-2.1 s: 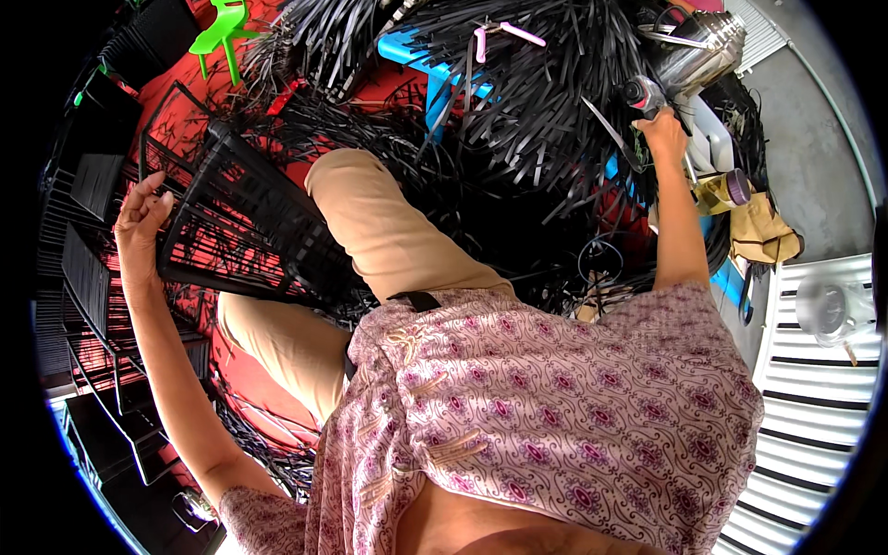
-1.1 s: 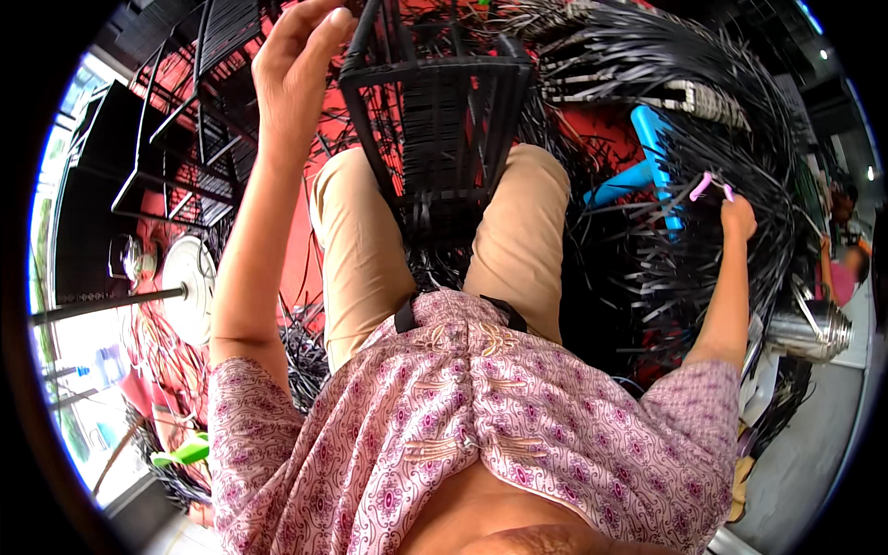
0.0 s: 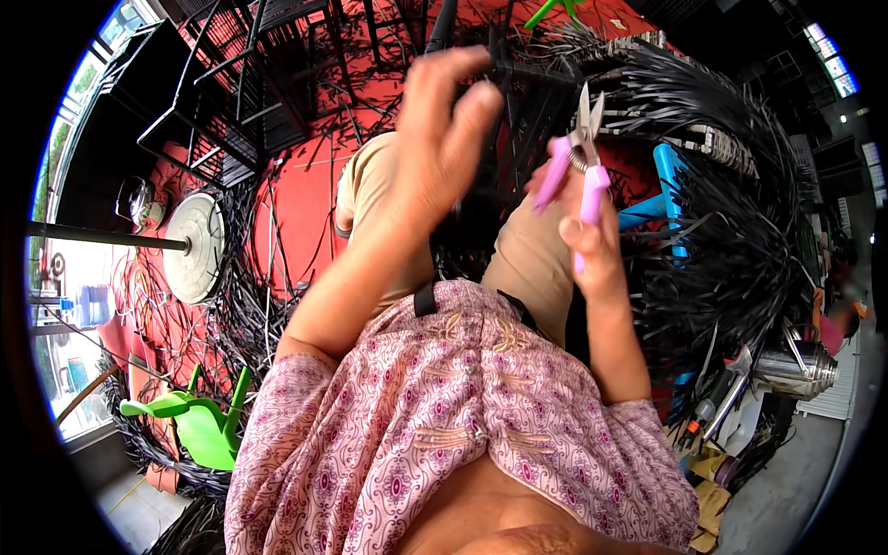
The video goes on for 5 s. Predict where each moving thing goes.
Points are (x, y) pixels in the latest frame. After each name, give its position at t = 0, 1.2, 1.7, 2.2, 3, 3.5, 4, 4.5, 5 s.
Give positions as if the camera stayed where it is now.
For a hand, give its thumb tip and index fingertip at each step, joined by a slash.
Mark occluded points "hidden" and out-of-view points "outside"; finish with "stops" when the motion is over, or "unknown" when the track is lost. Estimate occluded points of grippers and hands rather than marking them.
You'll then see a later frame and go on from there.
black woven metal stool frame: (506, 139) (487, 145) (464, 180) (465, 162) (487, 130) (480, 134) (482, 137) (485, 139) (485, 166)
pink-handled snips: (580, 155) (533, 104) (729, 220) (713, 225) stops
black plastic weaving strip: hidden hidden hidden (448, 188) (531, 16) (508, 57) (500, 44) (501, 44) hidden
left hand: (496, 99)/(487, 64) (484, 8)/(477, 11) (487, 62)/(465, 39) (493, 16)/(481, 2) (494, 94)/(486, 65) (503, 93)/(482, 68) (506, 112)/(485, 60) (507, 97)/(485, 58) (507, 95)/(483, 56)
right hand: (563, 221)/(553, 148) (559, 123)/(560, 94) (711, 198)/(749, 201) (443, 219)/(457, 219) (511, 33)/(503, 38) outside outside outside outside

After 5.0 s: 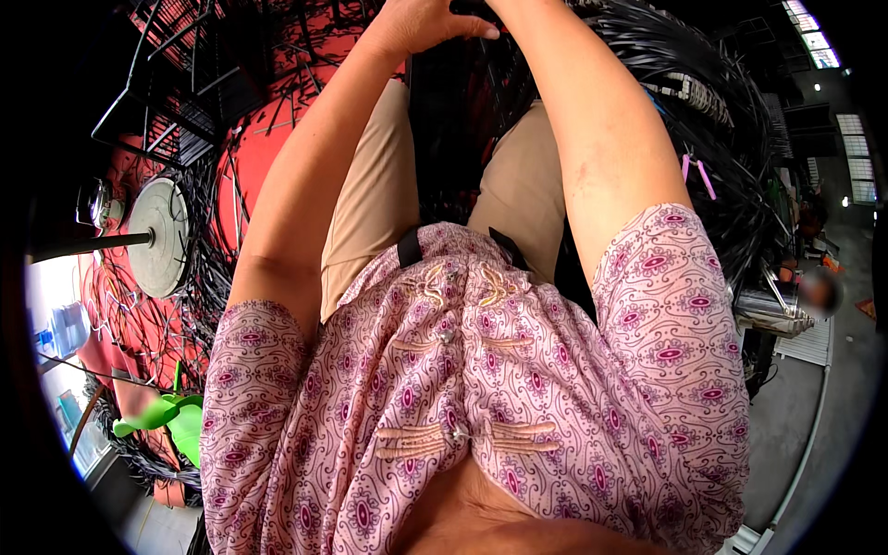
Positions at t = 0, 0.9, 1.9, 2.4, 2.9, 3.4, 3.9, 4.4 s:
black woven metal stool frame: (465, 104) (464, 83) (482, 77) (458, 82) (461, 81) (460, 76) (473, 78) (468, 85)
black plastic weaving strip: hidden hidden hidden hidden (456, 74) outside outside hidden
left hand: (487, 32)/outside (475, 27)/(456, 2) (478, 22)/outside (459, 27)/(465, 6) outside/(473, 28) outside (473, 33)/(479, 0) (470, 33)/(483, 9)
right hand: outside outside outside outside (487, 62)/(500, 24) outside (459, 3)/(459, 6) outside

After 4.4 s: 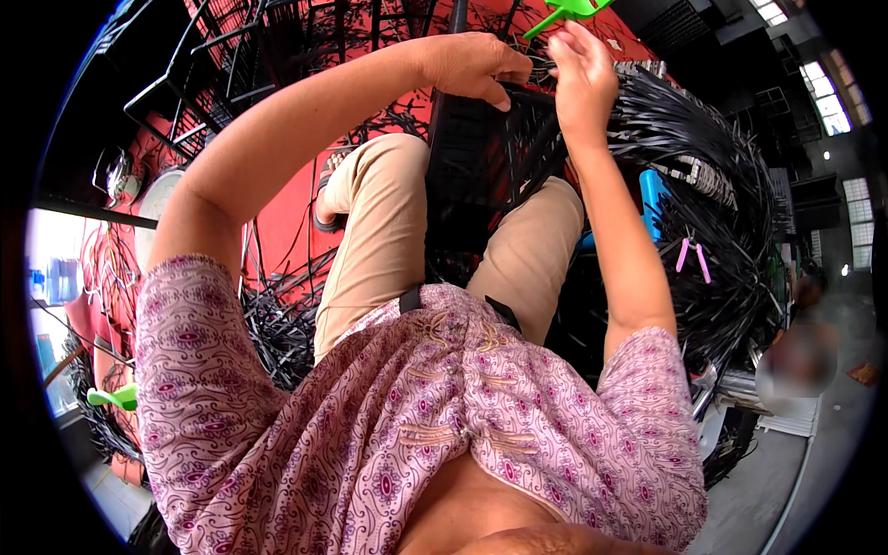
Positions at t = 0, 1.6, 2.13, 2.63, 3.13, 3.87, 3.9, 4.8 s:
black woven metal stool frame: (493, 160) (480, 191) (493, 146) (495, 150) (492, 151) (484, 149) (484, 149) (491, 159)
black plastic weaving strip: hidden hidden (504, 55) (510, 46) (505, 50) (500, 52) (500, 52) (497, 97)
left hand: (503, 109)/(519, 85) (486, 50)/(482, 60) (486, 61)/(483, 61) (507, 70)/(503, 70) (506, 68)/(491, 72) (505, 53)/(495, 68) (504, 55)/(494, 68) (473, 103)/(472, 96)

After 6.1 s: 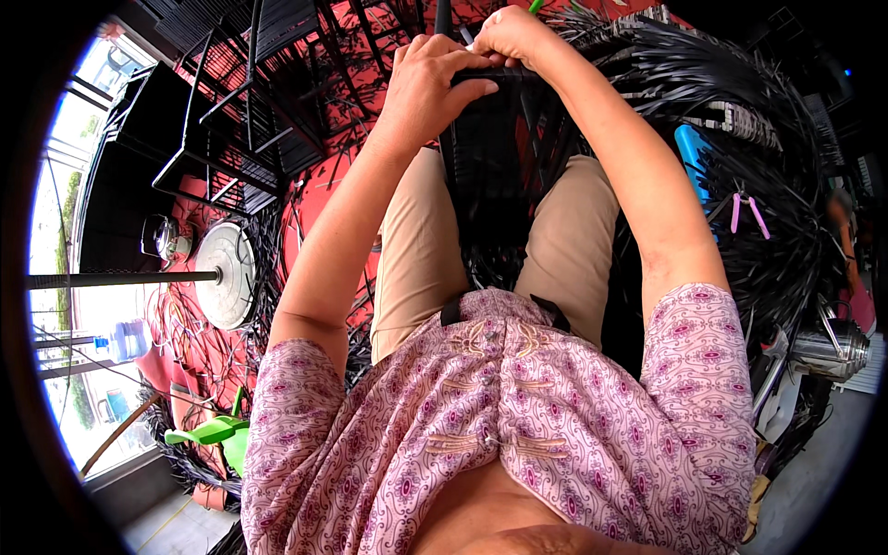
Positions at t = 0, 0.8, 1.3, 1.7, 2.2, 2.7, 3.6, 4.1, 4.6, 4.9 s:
black plastic weaving strip: (468, 39) (513, 90) (490, 105) (505, 89) (513, 32) (477, 26) (516, 137) (497, 41) (507, 55) (525, 75)
left hand: (485, 87)/(480, 61) (482, 89)/(487, 67) (486, 90)/(490, 69) (487, 93)/(491, 68) (505, 86)/(488, 73) (501, 94)/(486, 58) (489, 99)/(503, 76) (502, 89)/(486, 33) (510, 93)/(502, 61) (522, 88)/(495, 83)
right hand: (458, 52)/(474, 56) (492, 126)/(496, 111) (477, 120)/(484, 126) (505, 81)/(502, 108) (511, 44)/(511, 35) (477, 58)/(489, 64) (511, 119)/(507, 112) (492, 53)/(508, 57) (494, 42)/(507, 42) (539, 50)/(557, 27)

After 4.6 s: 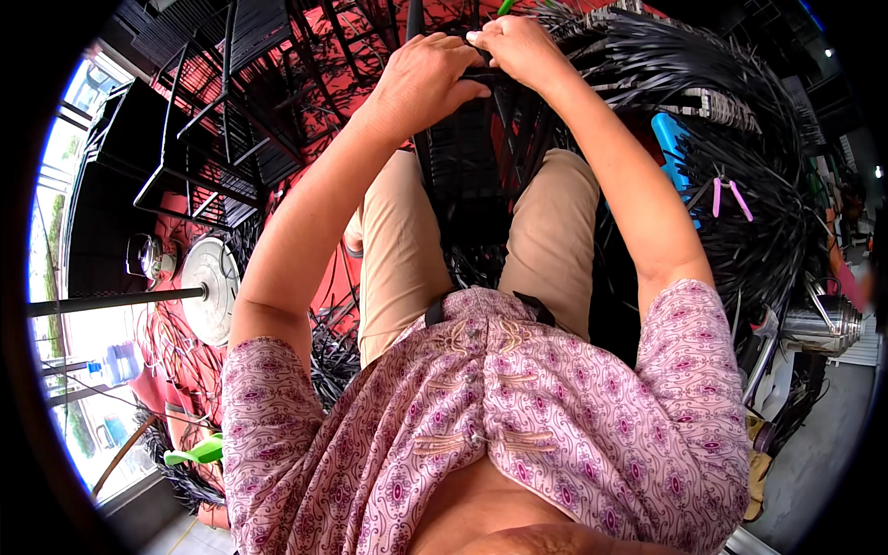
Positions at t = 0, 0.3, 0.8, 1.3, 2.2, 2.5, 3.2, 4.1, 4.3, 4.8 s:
black woven metal stool frame: (481, 146) (483, 153) (479, 152) (481, 150) (478, 147) (479, 151) (483, 167) (479, 165) (491, 178) (483, 141)
black plastic weaving strip: (483, 53) (501, 73) hidden hidden hidden hidden hidden hidden hidden hidden
left hand: (486, 91)/(478, 59) (498, 86)/(471, 82) (539, 54)/(485, 97) (529, 49)/(511, 82) (481, 77)/(474, 66) (476, 78)/(466, 67) (492, 48)/(480, 42) (478, 44)/(472, 34) (474, 40)/(467, 37) (440, 32)/(434, 32)
right hand: (469, 41)/(482, 40) (515, 47)/(532, 23) (492, 117)/(505, 102) (485, 96)/(498, 76) (475, 85)/(494, 65) (478, 86)/(493, 66) (491, 61)/(518, 44) (478, 58)/(509, 38) (479, 61)/(513, 36) (747, 294)/(767, 293)

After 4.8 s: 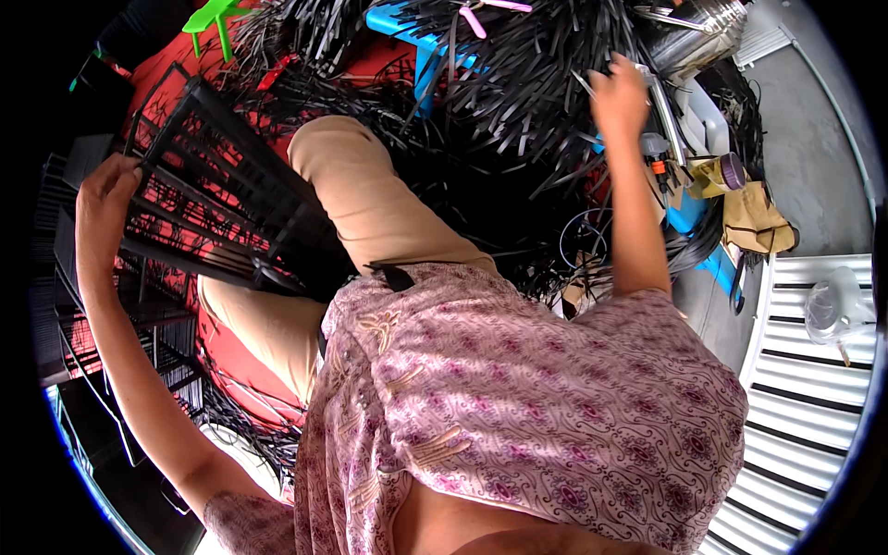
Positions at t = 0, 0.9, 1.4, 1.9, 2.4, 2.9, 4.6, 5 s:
black woven metal stool frame: (229, 194) (245, 198) (232, 202) (227, 216) (228, 218) (217, 218) (239, 217) (209, 198)
gray and red staple gun: (641, 78) (708, 79) (331, 77) (213, 184) (203, 189) (191, 173) (629, 101) (629, 101)
black plastic weaving strip: hidden hidden hidden hidden hidden hidden (271, 256) (249, 310)
left hand: (133, 170)/(134, 171) (163, 152)/(160, 148) (156, 151)/(156, 148) (154, 149)/(154, 152) (153, 144)/(154, 149) (71, 165)/(78, 153) (116, 103)/(116, 131) (118, 134)/(149, 144)
right hand: (589, 73)/(610, 56) (698, 105)/(705, 106) (377, 124)/(373, 69) (285, 172)/(252, 134) (269, 177)/(235, 142) (258, 176)/(239, 141) (305, 299)/(308, 287) (238, 282)/(239, 277)

